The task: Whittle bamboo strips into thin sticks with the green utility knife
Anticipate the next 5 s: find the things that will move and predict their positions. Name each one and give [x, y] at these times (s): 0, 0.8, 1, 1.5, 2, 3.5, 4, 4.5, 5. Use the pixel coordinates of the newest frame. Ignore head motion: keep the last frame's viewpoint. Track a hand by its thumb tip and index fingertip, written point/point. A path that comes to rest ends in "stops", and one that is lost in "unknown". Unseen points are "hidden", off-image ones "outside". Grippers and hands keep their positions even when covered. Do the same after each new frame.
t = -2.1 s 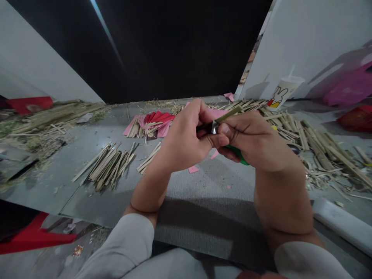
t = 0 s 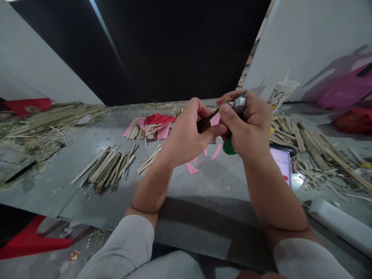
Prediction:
green utility knife: [234, 128] [231, 139] [232, 143] [234, 148] [235, 142] [236, 152] [234, 149] [235, 152] [236, 152]
short flat bamboo strip: [214, 113] [217, 109] [218, 113] [221, 119] [220, 113] [222, 123] [217, 116] [219, 120] [222, 121]
left hand: [233, 129]/[206, 120] [207, 121]/[206, 124] [214, 132]/[210, 127] [234, 146]/[214, 130] [240, 134]/[217, 126] [247, 152]/[220, 137] [244, 145]/[219, 129] [248, 151]/[221, 133] [247, 149]/[217, 134]
right hand: [201, 107]/[208, 118] [215, 122]/[228, 143] [210, 131]/[222, 145] [216, 132]/[231, 153] [213, 124]/[234, 142] [211, 146]/[232, 158] [210, 133]/[230, 151] [208, 142]/[230, 156] [211, 144]/[232, 156]

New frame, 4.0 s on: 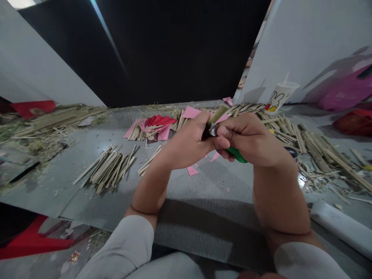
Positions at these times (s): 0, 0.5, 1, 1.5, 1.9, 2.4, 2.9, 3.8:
left hand: [240, 146]/[217, 131] [244, 153]/[218, 135] [243, 151]/[214, 135] [241, 140]/[213, 130] [239, 151]/[211, 133] [244, 146]/[218, 132] [241, 143]/[213, 131] [234, 140]/[210, 128]
right hand: [207, 135]/[227, 152] [205, 143]/[227, 157] [208, 145]/[229, 157] [211, 130]/[227, 152] [204, 141]/[224, 154] [208, 140]/[227, 155] [210, 143]/[226, 155] [206, 130]/[226, 147]

